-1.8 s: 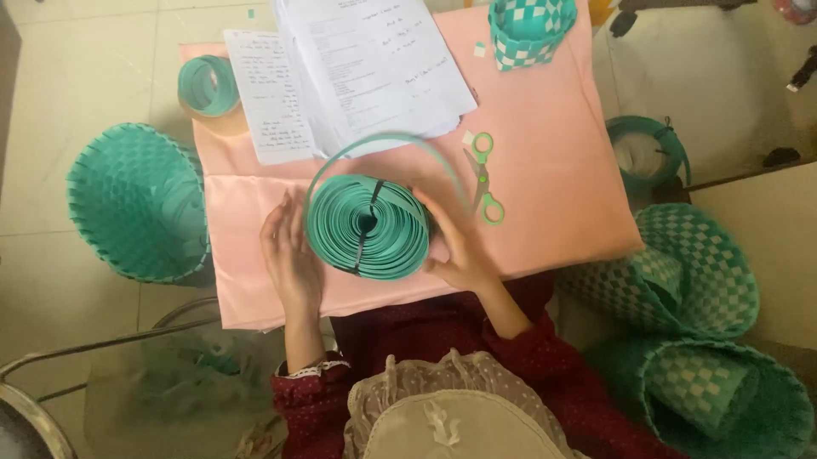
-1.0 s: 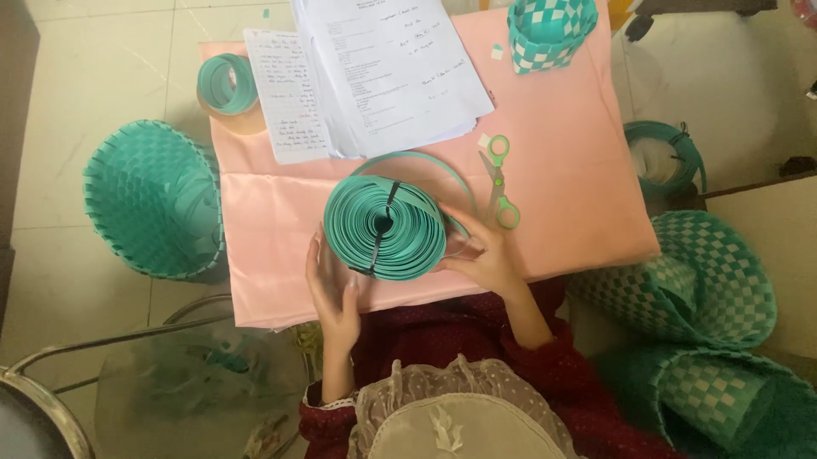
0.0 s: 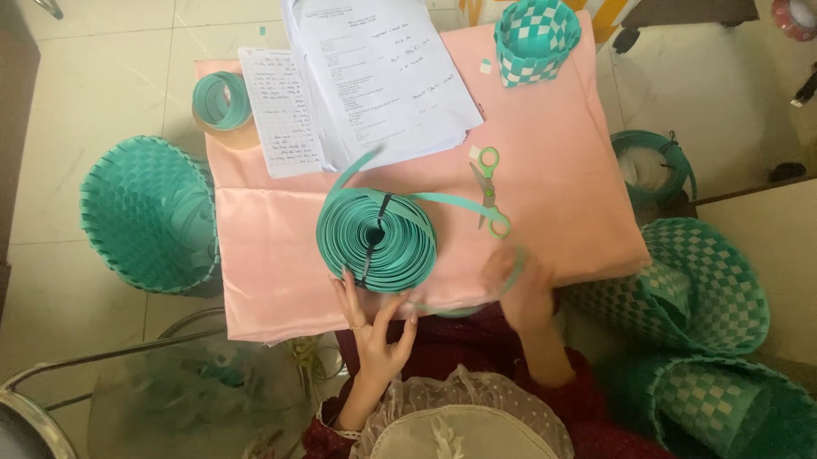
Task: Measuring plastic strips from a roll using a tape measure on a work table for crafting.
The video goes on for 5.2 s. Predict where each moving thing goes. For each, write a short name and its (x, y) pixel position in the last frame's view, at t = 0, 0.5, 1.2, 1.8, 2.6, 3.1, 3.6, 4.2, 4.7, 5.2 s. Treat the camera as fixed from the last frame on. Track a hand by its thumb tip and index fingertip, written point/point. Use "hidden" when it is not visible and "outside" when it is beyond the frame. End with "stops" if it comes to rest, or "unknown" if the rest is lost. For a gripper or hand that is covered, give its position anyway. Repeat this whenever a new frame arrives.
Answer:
teal plastic strip: (500, 219) (545, 212) (574, 290) (448, 203) (506, 275) (508, 289) (456, 307) (501, 285) (499, 279) (490, 312)
left hand: (410, 311)/(408, 297) (415, 313)/(400, 304) (313, 298)/(303, 288) (311, 255)/(309, 218) (318, 259)/(314, 215) (377, 316)/(324, 281) (408, 315)/(407, 297) (412, 345)/(405, 321) (410, 330)/(413, 310) (408, 329)/(400, 304)
right hand: (548, 264)/(510, 255) (562, 287)/(535, 302) (623, 237)/(626, 227) (453, 209)/(449, 197) (439, 258)/(451, 225) (448, 275)/(457, 247) (464, 275)/(463, 258) (432, 339)/(427, 314) (436, 335)/(442, 325) (489, 313)/(484, 302)

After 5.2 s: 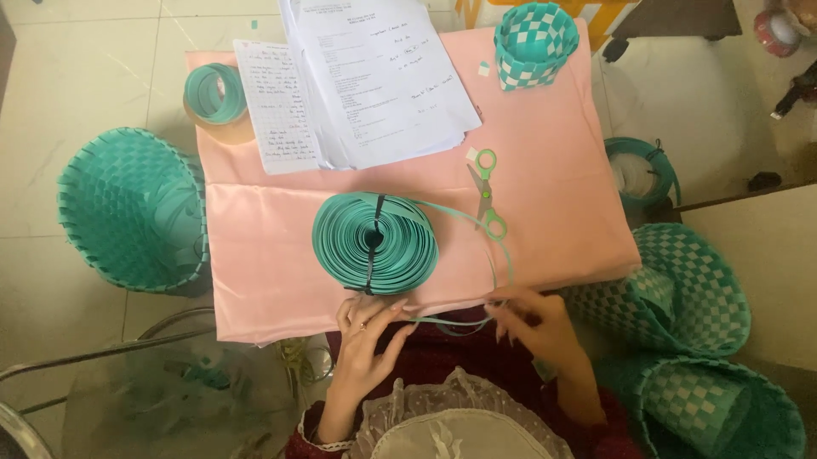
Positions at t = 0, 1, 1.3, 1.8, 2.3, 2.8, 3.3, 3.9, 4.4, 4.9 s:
teal plastic strip: (492, 312) (552, 273) (534, 286) (562, 303) (581, 299) (616, 297) (575, 353) (653, 356) (583, 280) (471, 300)
left hand: (410, 329)/(404, 304) (429, 346)/(427, 339) (463, 358)/(465, 341) (456, 357)/(463, 345) (447, 374)/(431, 352) (493, 390)/(505, 388) (479, 357)/(465, 334) (450, 393)/(456, 392) (361, 353)/(349, 337) (302, 295)/(299, 297)
right hand: (492, 313)/(487, 302) (521, 310)/(513, 293) (474, 358)/(473, 355) (568, 288)/(565, 292) (495, 365)/(498, 359) (558, 328)/(553, 305) (587, 362)/(574, 358) (739, 321)/(726, 327) (715, 268)/(703, 269) (518, 330)/(503, 336)

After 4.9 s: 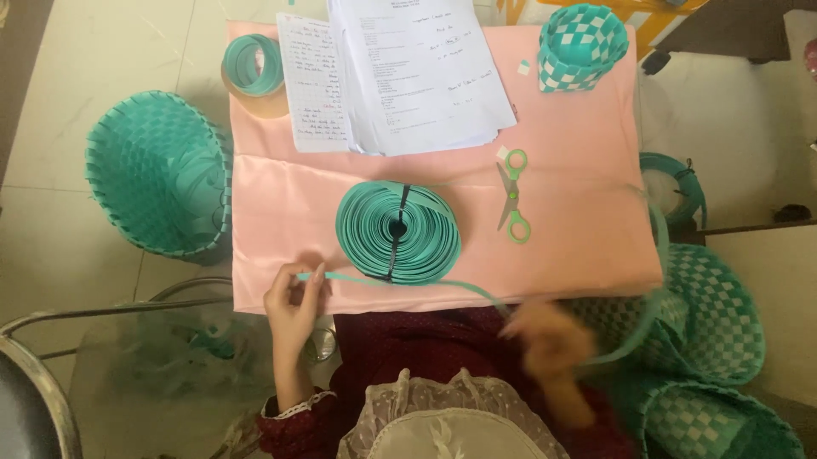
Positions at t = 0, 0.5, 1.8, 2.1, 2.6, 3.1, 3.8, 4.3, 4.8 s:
teal plastic strip: (492, 298) (515, 316) (562, 340) (501, 329) (530, 305) (529, 312) (502, 308) (541, 316) (482, 312)
yellow tape measure: hidden hidden (453, 312) (484, 290) (563, 365) (547, 344) (473, 313) (508, 311) (478, 323)
left hand: (325, 273)/(322, 274) (324, 267)/(322, 271) (431, 317)/(428, 311) (428, 316)/(425, 318) (370, 332)/(368, 328) (409, 321)/(408, 317) (412, 330)/(409, 321) (389, 329)/(387, 313) (442, 357)/(444, 341)
right hand: (540, 334)/(524, 338) (311, 359)/(304, 351) (473, 317)/(455, 309) (551, 294)/(538, 276) (798, 374)/(811, 376) (571, 349)/(569, 319) (492, 309)/(495, 307) (634, 291)/(644, 290) (504, 345)/(500, 319)

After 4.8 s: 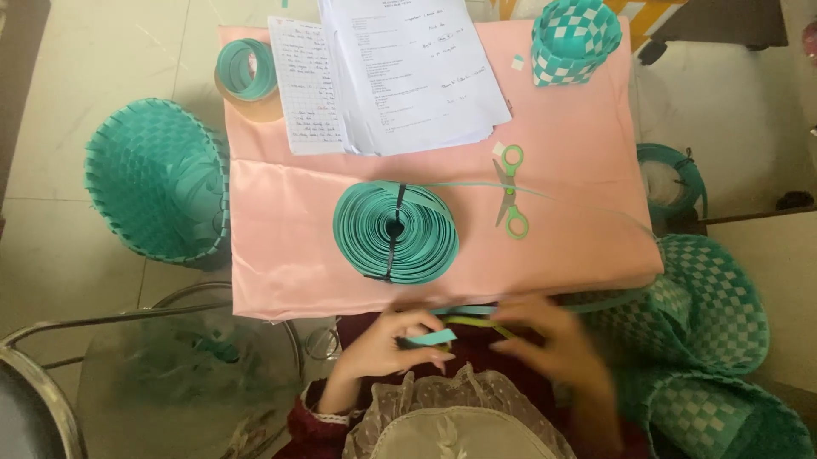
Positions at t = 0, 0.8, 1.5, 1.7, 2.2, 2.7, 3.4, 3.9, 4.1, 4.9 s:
teal plastic strip: (479, 310) (552, 313) (532, 310) (539, 310) (535, 321) (531, 341) (534, 337) (539, 335) (545, 329) (548, 321)
yellow tape measure: (475, 321) (448, 308) (440, 320) (423, 322) (464, 315) (423, 302) (407, 299) (409, 296) (411, 300) (411, 304)
left hand: (440, 356)/(441, 341) (433, 293)/(452, 263) (421, 303)/(440, 298) (396, 282)/(414, 272) (411, 284)/(427, 276) (394, 271)/(386, 247) (357, 261)/(358, 259) (361, 263)/(363, 260) (359, 266)/(354, 266) (360, 283)/(354, 274)
right hand: (502, 342)/(497, 317) (444, 319)/(442, 311) (437, 325)/(432, 304) (444, 337)/(451, 319) (424, 340)/(437, 290) (427, 321)/(419, 310) (439, 327)/(432, 324) (456, 322)/(444, 304) (461, 320)/(445, 306) (465, 325)/(450, 306)

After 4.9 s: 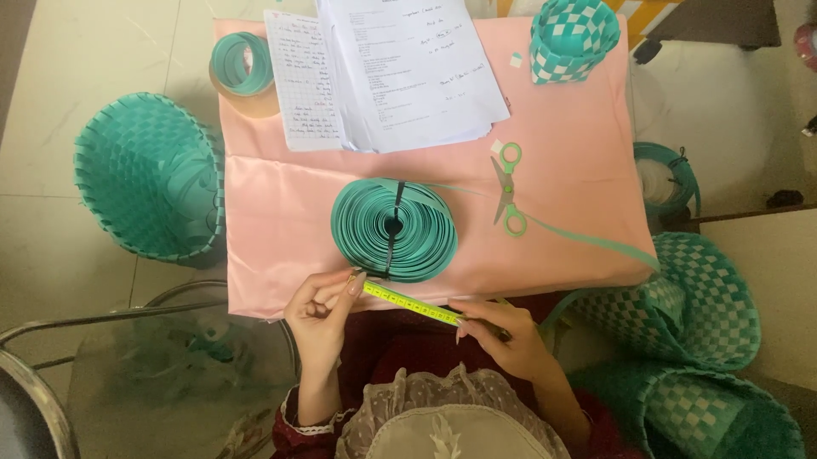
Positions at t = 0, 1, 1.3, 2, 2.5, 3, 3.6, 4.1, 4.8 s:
teal plastic strip: (549, 321) (555, 317) (554, 317) (555, 315) (562, 314) (621, 246) (615, 204) (567, 194) (594, 245)
yellow tape measure: (411, 303) (411, 306) (408, 307) (405, 338) (423, 358) (417, 252) (418, 214) (422, 218) (420, 258)
left hand: (359, 283)/(353, 274) (357, 284)/(351, 275) (353, 287)/(347, 278) (367, 322)/(355, 305) (431, 352)/(409, 361) (343, 250)/(329, 267) (356, 203)/(342, 224) (421, 233)/(420, 207) (365, 257)/(359, 266)
right hand: (465, 324)/(450, 306) (465, 320)/(451, 309) (462, 321)/(445, 312) (444, 341)/(425, 333) (446, 355)/(432, 338) (506, 259)/(486, 244) (498, 215)/(485, 210) (442, 216)/(425, 212) (482, 260)/(461, 247)

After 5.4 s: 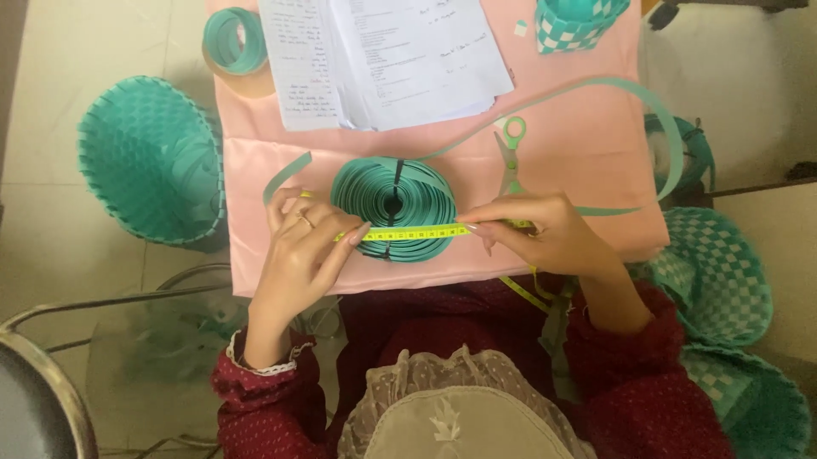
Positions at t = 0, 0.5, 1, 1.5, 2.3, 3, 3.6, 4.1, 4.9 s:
teal plastic strip: (594, 212) (425, 230) (453, 226) (595, 226) (630, 214) (627, 211) (565, 239) (607, 242) (560, 251)
yellow tape measure: (416, 232) (412, 242) (445, 235) (463, 247) (433, 244) (425, 247) (445, 268) (431, 274) (437, 279)
left hand: (361, 231)/(362, 231) (307, 357)/(272, 284) (405, 337)/(405, 287) (437, 253)/(438, 259) (347, 249)/(358, 257) (341, 246)/(355, 242) (420, 273)/(414, 275) (378, 273)/(369, 285) (422, 280)/(410, 281)
right hand: (479, 228)/(461, 223) (468, 228)/(451, 227) (486, 226)/(467, 223) (479, 246)/(455, 240) (515, 246)/(504, 229) (505, 244)/(498, 240) (443, 276)/(432, 269) (492, 266)/(477, 267) (446, 270)/(433, 284)

